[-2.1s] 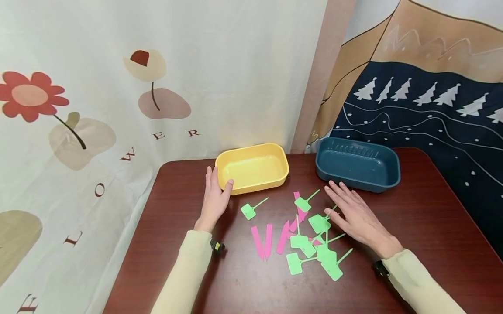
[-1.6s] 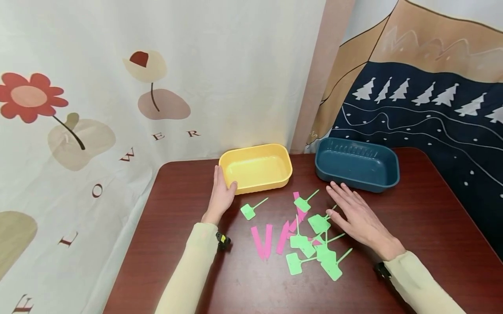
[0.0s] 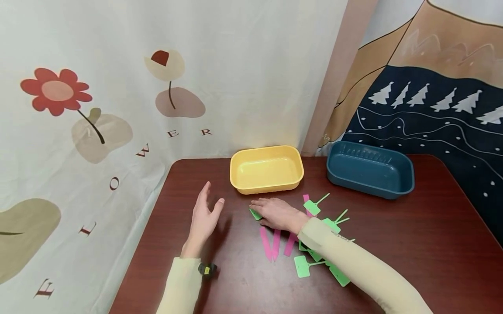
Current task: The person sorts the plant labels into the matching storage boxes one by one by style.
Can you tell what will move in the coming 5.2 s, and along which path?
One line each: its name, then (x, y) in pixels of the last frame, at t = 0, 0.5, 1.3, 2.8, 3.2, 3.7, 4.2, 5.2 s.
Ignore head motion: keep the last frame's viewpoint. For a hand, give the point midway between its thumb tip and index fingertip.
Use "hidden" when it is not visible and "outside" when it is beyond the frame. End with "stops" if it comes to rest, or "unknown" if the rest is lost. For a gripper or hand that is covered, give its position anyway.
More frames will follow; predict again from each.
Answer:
yellow plastic storage box: (266, 169) (266, 169) (266, 169) (274, 171) (277, 171) stops
green T-shaped plant label: (256, 213) (258, 215) (259, 216) (295, 191) (289, 176) (278, 179) stops
left hand: (208, 190) (206, 190) (210, 189) (237, 175) (241, 176) stops
right hand: (248, 215) (249, 216) (254, 216) (288, 186) (281, 171) (271, 172) (270, 163) (314, 180)

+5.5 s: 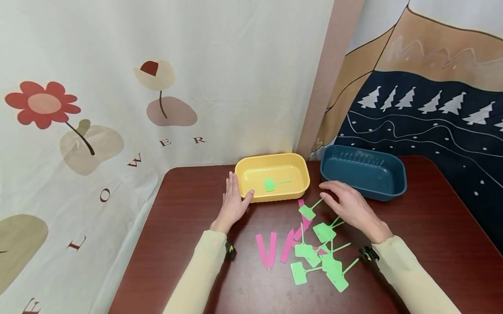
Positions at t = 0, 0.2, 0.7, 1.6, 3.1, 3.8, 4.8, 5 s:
green T-shaped plant label: (307, 213) (307, 213) (307, 213) (307, 212) (314, 206) (302, 190) (272, 179) (269, 180)
right hand: (314, 192) (315, 196) (313, 202) (310, 208) (318, 208) (306, 193) (276, 179) (275, 179)

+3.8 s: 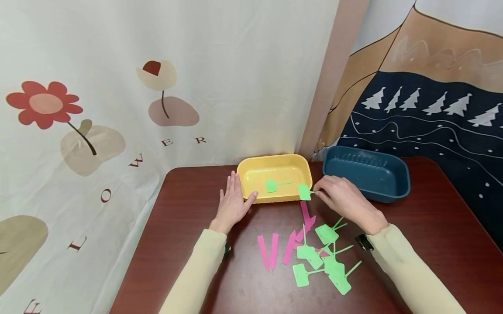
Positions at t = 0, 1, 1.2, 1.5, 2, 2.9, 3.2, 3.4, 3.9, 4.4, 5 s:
green T-shaped plant label: (305, 192) (275, 181) (272, 181) (270, 181) (270, 186) stops
right hand: (309, 194) (278, 180) (277, 180) (277, 180) (273, 179) (315, 206) (327, 222) (329, 228) (326, 248) (328, 252) (332, 252)

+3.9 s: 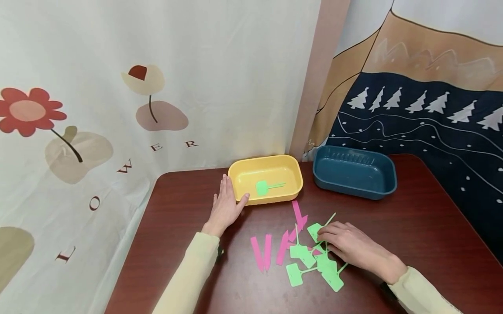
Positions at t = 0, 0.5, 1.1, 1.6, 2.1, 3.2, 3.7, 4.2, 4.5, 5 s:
green T-shaped plant label: (322, 261) (322, 260) (321, 260) (319, 257) (317, 252) (312, 232) (298, 211) (287, 198) (278, 189) (264, 182)
right hand: (317, 247) (320, 250) (323, 251) (324, 249) (327, 250) (324, 232) (311, 214) (298, 200) (289, 191) (274, 183)

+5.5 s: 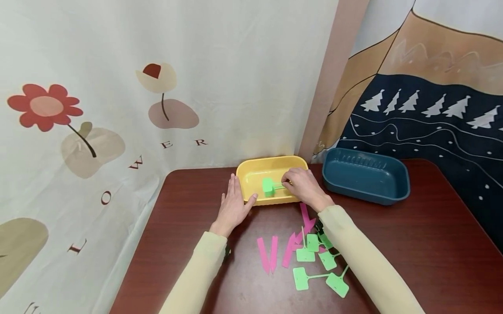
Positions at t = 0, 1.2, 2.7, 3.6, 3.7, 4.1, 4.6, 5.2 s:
green T-shaped plant label: (338, 240) (338, 240) (338, 240) (335, 238) (334, 237) (330, 234) (331, 232) (329, 227)
right hand: (276, 185) (295, 183) (331, 220) (337, 229) stops

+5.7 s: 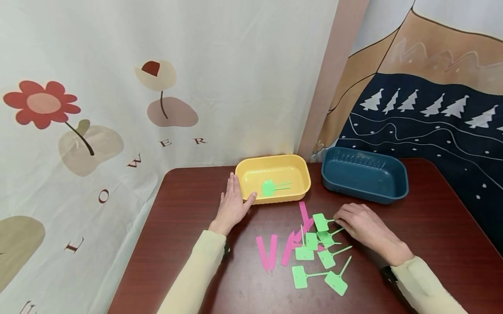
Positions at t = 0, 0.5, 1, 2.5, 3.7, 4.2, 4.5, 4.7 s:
green T-shaped plant label: (321, 222) (312, 215) (295, 198) (264, 183) (267, 189) stops
right hand: (330, 224) (322, 218) (303, 200) (272, 182) (275, 186) (292, 189) (303, 192) (310, 198)

